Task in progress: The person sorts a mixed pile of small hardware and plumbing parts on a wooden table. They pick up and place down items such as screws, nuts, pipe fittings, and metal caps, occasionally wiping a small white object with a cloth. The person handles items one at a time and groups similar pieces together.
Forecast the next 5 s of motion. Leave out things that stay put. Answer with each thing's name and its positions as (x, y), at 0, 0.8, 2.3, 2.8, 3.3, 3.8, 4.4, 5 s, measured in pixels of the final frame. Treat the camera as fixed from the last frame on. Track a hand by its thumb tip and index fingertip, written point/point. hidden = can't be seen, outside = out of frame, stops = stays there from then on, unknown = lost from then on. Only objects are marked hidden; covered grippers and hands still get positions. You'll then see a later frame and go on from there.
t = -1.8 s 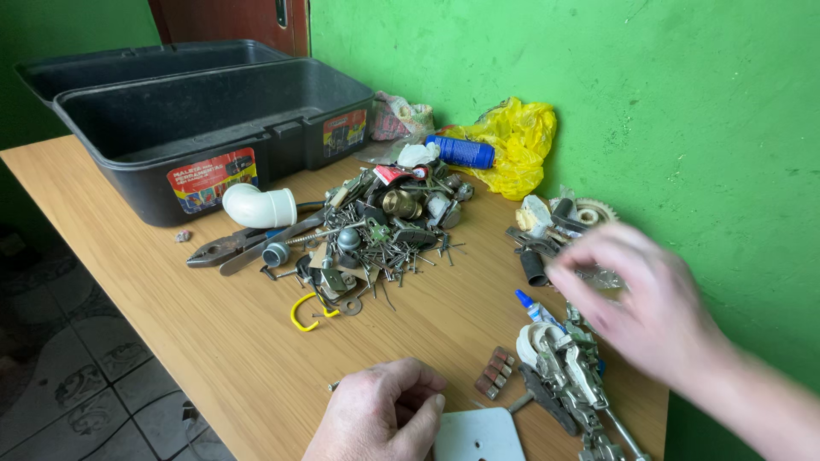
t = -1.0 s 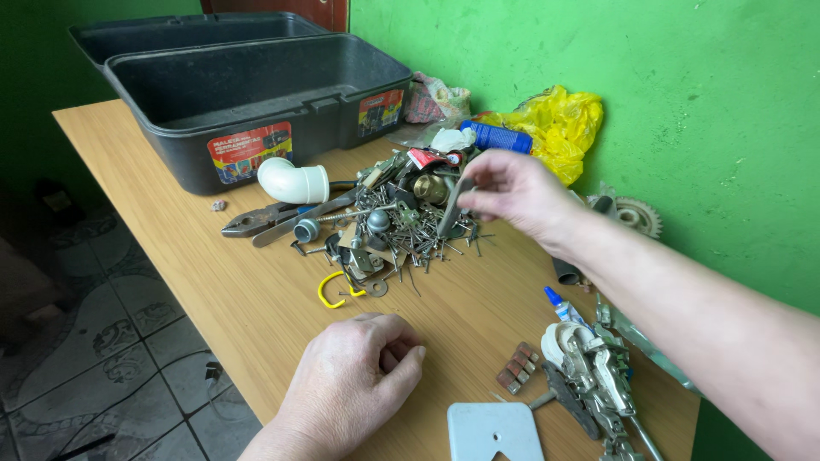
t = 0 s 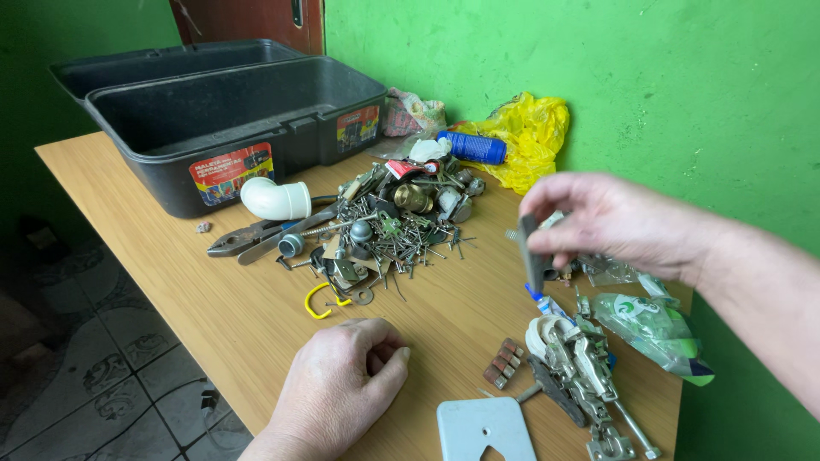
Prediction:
grey brake pad with metal stem: (530, 254) (507, 383) (522, 400) stops
small square metal plate with hole: (346, 270) (346, 270) (347, 269) (396, 191) (561, 235) hidden hidden hidden
brown coin: hidden hidden hidden hidden hidden hidden (356, 279) (457, 360)
left hand: (401, 358)/(394, 350) (405, 364)/(401, 355) (394, 359)/(367, 366) (390, 357)/(360, 367) (386, 353)/(360, 362) (388, 350)/(362, 359) (387, 348)/(367, 361) (393, 347)/(369, 359)
right hand: (531, 243)/(525, 233) (519, 401)/(506, 370) (358, 291)/(339, 258) (410, 202)/(394, 172) (570, 249)/(549, 227) (427, 252)/(417, 226) (370, 286)/(364, 256) (455, 348)/(449, 313)

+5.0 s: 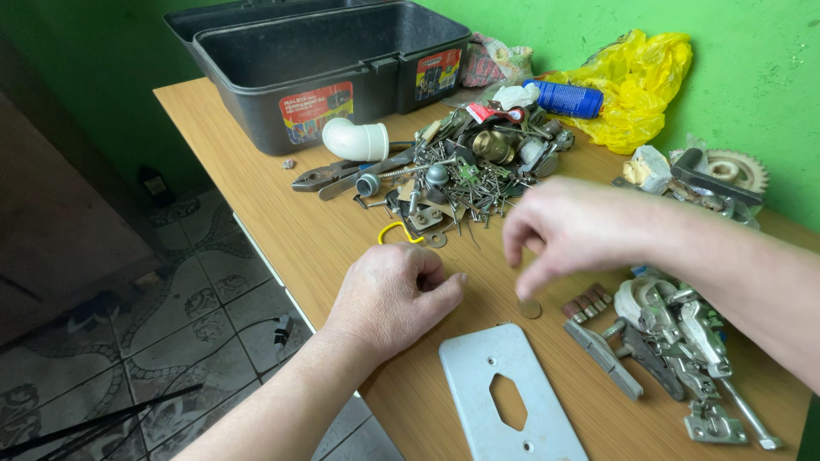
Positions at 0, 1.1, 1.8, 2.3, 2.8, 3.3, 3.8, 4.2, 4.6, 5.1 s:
flat metal washer: (437, 239) (449, 248) (600, 182) stops
slotted metal latch piece: hidden hidden hidden hidden (543, 166) (543, 163) (638, 134) (635, 200) stops
right hand: (523, 297)/(519, 263) (455, 261)/(461, 238) (554, 190)/(559, 168) (456, 189)/(448, 169) (607, 199)/(605, 183) (539, 153)/(547, 148) (672, 129)/(674, 124) (674, 225)/(651, 208) (592, 165)/(594, 141) (534, 139)/(528, 128)

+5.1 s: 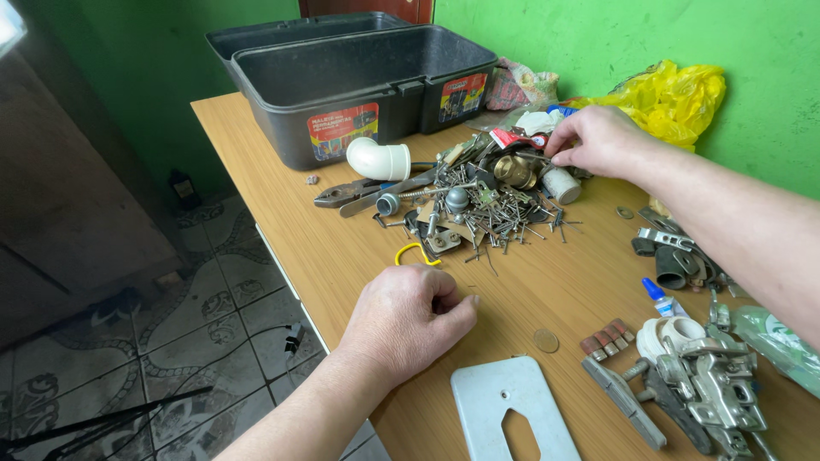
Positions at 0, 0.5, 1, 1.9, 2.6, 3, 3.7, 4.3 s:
small flat wrench: hidden (543, 136) (564, 147) (634, 334) stops
brass pipe fitting: (515, 170) (515, 170) (515, 170) (517, 171) (541, 135) (555, 159) (592, 285) (608, 317)
right hand: (556, 165)/(551, 153) (559, 145)/(557, 141) (597, 147)/(585, 153) (515, 186)/(532, 163) (554, 150)/(564, 138) (568, 182)/(589, 122) (609, 301)/(594, 268) (531, 219)/(518, 190)

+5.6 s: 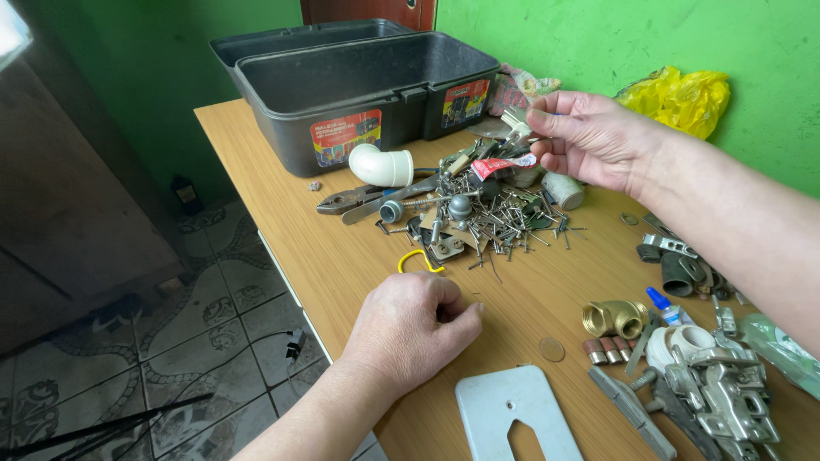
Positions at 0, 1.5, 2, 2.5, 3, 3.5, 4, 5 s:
metal hinge mounting plate: (518, 122) (594, 135) (697, 303) (653, 402) stops
domed metal cap: (460, 206) (460, 206) (460, 206) (460, 206) (460, 206) (455, 206) (515, 247) (525, 353)
left hand: (474, 315)/(446, 328) (475, 315)/(451, 326) (472, 323)/(450, 331) (466, 330)/(447, 334) (465, 334)/(445, 341) (470, 326)/(448, 338) (470, 320)/(442, 331) (488, 371)/(449, 377)
right hand: (534, 117)/(533, 113) (647, 118)/(619, 117) (725, 320)/(684, 289) (683, 438)/(643, 411) (501, 232)/(500, 211) (445, 214)/(464, 199) (526, 244)/(519, 236) (403, 215)/(385, 200)

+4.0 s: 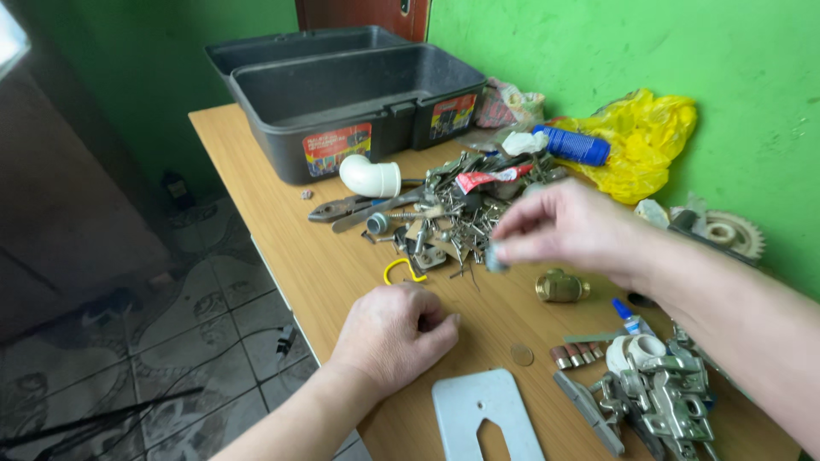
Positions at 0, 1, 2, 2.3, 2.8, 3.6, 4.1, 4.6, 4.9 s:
domed metal cap: (496, 257) (505, 355) stops
domed metal cap: (378, 224) (381, 221) (476, 313) (502, 255) (521, 279) (463, 344) stops
white PVC elbow: (368, 177) (368, 177) (368, 177) (368, 177) (368, 177) (368, 177) (368, 177) (359, 164) (491, 188)
left hand: (452, 325)/(426, 334) (466, 371)/(432, 377) (456, 363)/(435, 366) (460, 373)/(440, 366) (430, 305)/(459, 283) (436, 332)/(397, 328) (426, 329)/(392, 330) (424, 322)/(391, 326) (422, 321)/(390, 323)
right hand: (505, 255)/(500, 247) (394, 224)/(378, 209) (487, 331)/(465, 303) (502, 273)/(494, 244) (526, 292)/(514, 268) (469, 375)/(461, 333) (421, 197)/(425, 175) (364, 189)/(371, 161) (528, 198)/(497, 185)

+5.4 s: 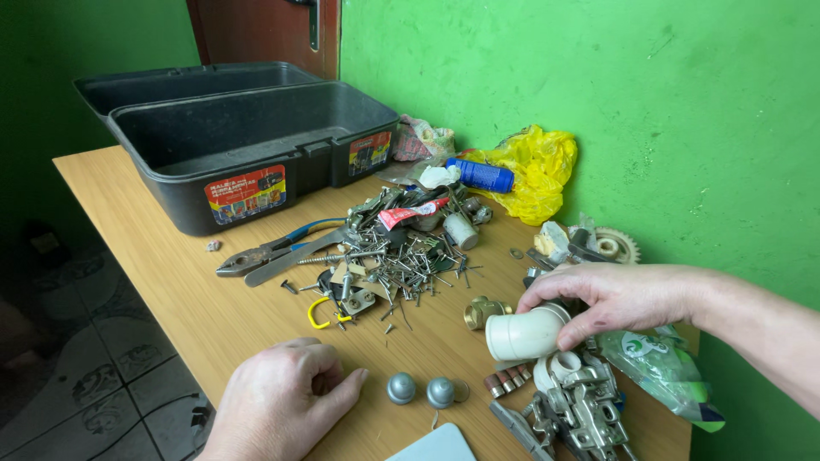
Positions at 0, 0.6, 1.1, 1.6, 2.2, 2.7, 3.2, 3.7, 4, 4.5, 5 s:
red glue tube: (413, 213) (406, 212) (430, 164) (464, 191) (457, 225) (448, 219) (501, 204) (507, 203) (507, 196) (522, 216) (505, 238)
small red tube cap: hidden hidden (419, 216) (425, 230) (426, 218) (435, 201) (446, 182) (470, 172) (472, 195) (483, 210) (458, 196)
left hand: (361, 381)/(325, 386) (357, 373)/(327, 382) (351, 374)/(325, 380) (414, 235)/(425, 237) (432, 203)/(436, 225) (416, 184)/(407, 212) (454, 180)/(464, 193) (486, 180)/(492, 177) (489, 201)/(492, 207) (498, 218)/(502, 235) (465, 202)/(482, 201)
right hand: (559, 352)/(516, 315) (437, 230)/(438, 213) (436, 171)/(444, 175) (471, 199)/(481, 210) (452, 241)/(454, 267) (448, 229)/(463, 239) (495, 167)/(469, 202) (496, 180)/(476, 179) (489, 203)/(490, 185) (502, 227)/(520, 217) (481, 203)/(500, 221)

